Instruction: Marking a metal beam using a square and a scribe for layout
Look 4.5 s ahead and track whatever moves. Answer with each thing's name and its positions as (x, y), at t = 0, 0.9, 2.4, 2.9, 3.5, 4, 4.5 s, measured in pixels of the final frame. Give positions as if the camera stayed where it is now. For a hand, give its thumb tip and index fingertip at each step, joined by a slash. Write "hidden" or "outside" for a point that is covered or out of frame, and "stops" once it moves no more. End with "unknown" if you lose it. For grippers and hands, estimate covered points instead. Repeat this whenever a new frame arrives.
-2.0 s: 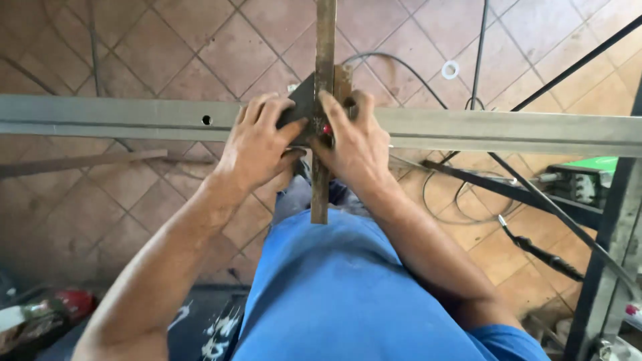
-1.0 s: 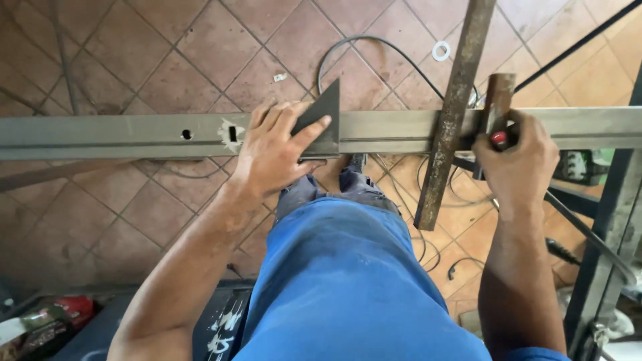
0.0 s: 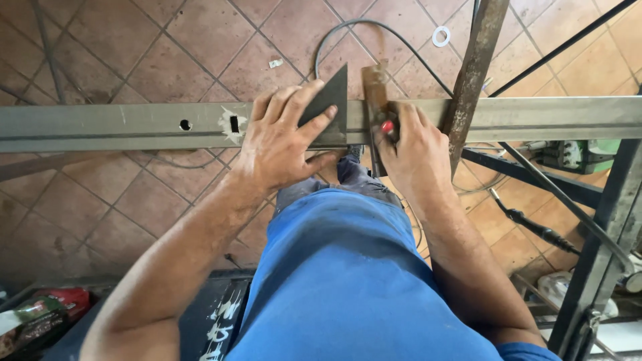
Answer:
dark triangular metal square: (332, 104) (338, 105) (332, 112) (348, 111) (354, 111) stops
short rusty angle iron: (377, 118) (360, 115) (396, 109) (503, 117) stops
scribe with red-capped black handle: (388, 126) (423, 148) (407, 127) (513, 134) stops
left hand: (340, 156)/(332, 110) (332, 153)/(358, 126) (330, 159)/(334, 116) (341, 155)/(349, 110) (351, 154)/(352, 108) stops
right hand: (378, 132)/(393, 111) (403, 143)/(416, 133) (372, 147)/(419, 106) (491, 130)/(519, 101) (485, 128)/(522, 96) stops

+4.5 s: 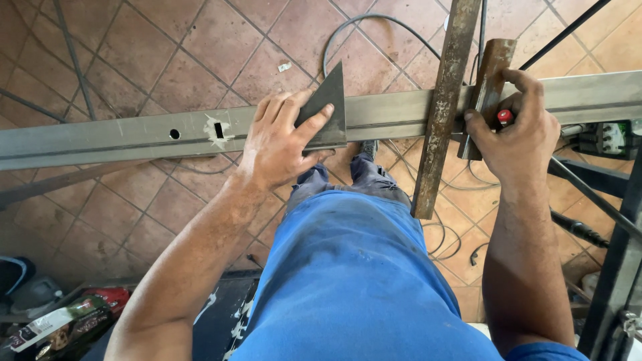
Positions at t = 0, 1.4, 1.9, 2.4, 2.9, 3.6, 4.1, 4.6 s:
dark triangular metal square: (330, 106) (330, 94) (334, 97) (336, 96) (339, 96) (330, 106) (368, 98) (374, 99)
long rusty metal bar: (447, 85) (350, 82) (373, 85) (372, 83) (375, 87) (427, 92) (524, 63) (537, 56)
short rusty angle iron: (487, 98) (377, 106) (379, 106) (379, 105) (382, 106) (449, 93) (546, 88) (555, 86)
scribe with red-capped black handle: (505, 116) (425, 109) (426, 140) (449, 186) (503, 177) (446, 127) (566, 103) (577, 101)
left hand: (328, 152)/(329, 107) (329, 144)/(369, 109) (329, 142)/(376, 119) (327, 144)/(374, 119) (328, 139)/(376, 119) (334, 151)/(334, 110) (363, 146)/(370, 102) (374, 146)/(374, 102)
right hand: (472, 115)/(506, 75) (410, 101)/(405, 89) (417, 136)/(426, 128) (429, 184)/(434, 173) (473, 167)/(477, 166) (418, 141)/(444, 84) (539, 104)/(568, 66) (546, 100)/(573, 67)

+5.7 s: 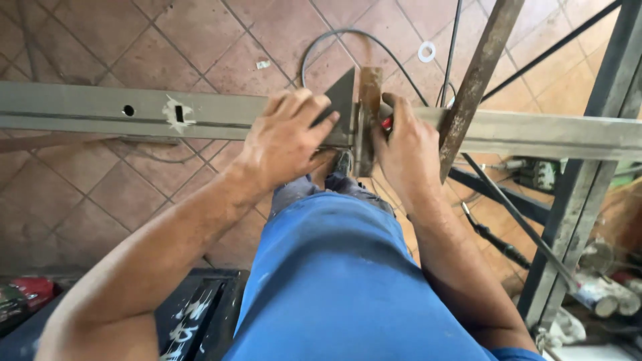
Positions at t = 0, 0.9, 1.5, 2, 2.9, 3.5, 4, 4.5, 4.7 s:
dark triangular metal square: (342, 104) (346, 106) (348, 107) (348, 107) (349, 112) (356, 110) stops
long rusty metal bar: (480, 70) (480, 70) (480, 70) (480, 70) (470, 103) (443, 101) stops
short rusty angle iron: (368, 120) (365, 121) (365, 120) (364, 123) (405, 122) stops
scribe with red-capped black handle: (386, 123) (407, 152) (400, 149) (500, 158) (475, 139) (455, 139) stops
left hand: (340, 149)/(332, 120) (338, 144)/(363, 129) (339, 143)/(366, 130) (328, 147)/(366, 122) (345, 156)/(347, 117) (346, 156)/(354, 113) stops
right hand: (372, 126)/(387, 95) (397, 152)/(410, 149) (392, 155)/(400, 154) (477, 139)/(495, 135) (449, 131)/(474, 108) (429, 129)/(451, 107) stops

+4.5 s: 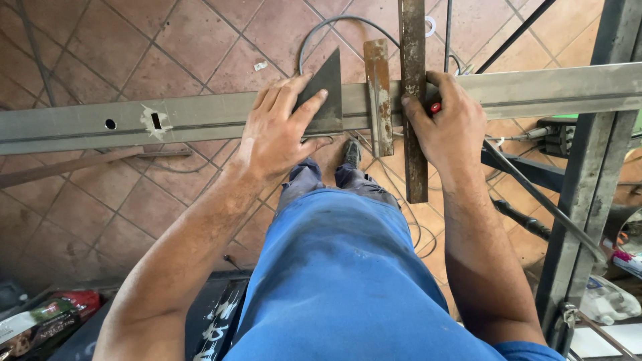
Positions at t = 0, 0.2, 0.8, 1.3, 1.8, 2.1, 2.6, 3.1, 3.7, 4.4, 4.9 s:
dark triangular metal square: (327, 90) (327, 90) (328, 90) (328, 88) (329, 83) (332, 82) (337, 82) (332, 80) (325, 93) stops
long rusty metal bar: (413, 72) (414, 72) (414, 73) (390, 66) (371, 62) (379, 60) (402, 52) (403, 65) (404, 64) (421, 72) (423, 71)
short rusty angle iron: (379, 97) (379, 97) (379, 97) (369, 98) (354, 97) (353, 99) (357, 96) (355, 97) (396, 103) (396, 98) (395, 97)
scribe with red-capped black handle: (435, 107) (435, 108) (437, 107) (419, 111) (400, 107) (446, 100) (488, 135) (377, 107) (409, 122) (414, 118) (414, 118)
left hand: (328, 140)/(323, 94) (328, 141)/(323, 94) (326, 139)/(323, 95) (333, 137)/(324, 98) (326, 137)/(334, 92) (326, 139)/(361, 89) (342, 131)/(380, 105) (322, 119)/(343, 98) (327, 136)/(321, 100) (334, 136)/(322, 101) (337, 136)/(327, 93)
right hand: (406, 102)/(426, 75) (405, 101)/(425, 74) (409, 101)/(425, 74) (390, 112)/(401, 80) (374, 109)/(383, 80) (427, 96)/(414, 72) (456, 115)/(471, 124) (341, 149)/(375, 85) (384, 149)/(413, 86) (384, 138)/(417, 82) (386, 138)/(416, 82)

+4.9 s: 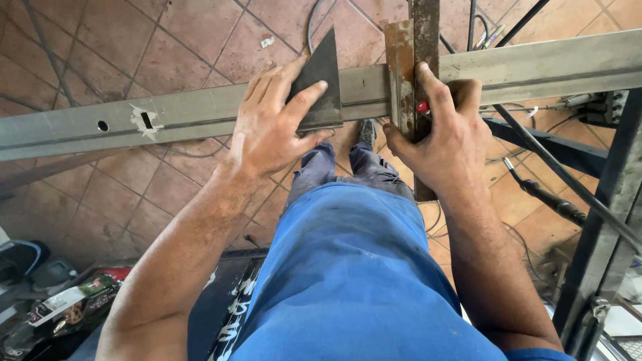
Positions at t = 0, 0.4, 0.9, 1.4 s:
long rusty metal bar: (426, 58) (426, 58) (410, 54) (369, 48)
short rusty angle iron: (401, 82) (401, 82) (387, 83) (347, 90)
scribe with red-capped black handle: (422, 107) (422, 107) (406, 107) (366, 117)
left hand: (335, 130)/(322, 82) (332, 129)/(321, 85) (320, 128)/(322, 88) (314, 117)/(341, 82)
right hand: (391, 130)/(425, 65) (391, 129)/(426, 64) (373, 132)/(406, 65) (343, 134)/(366, 66)

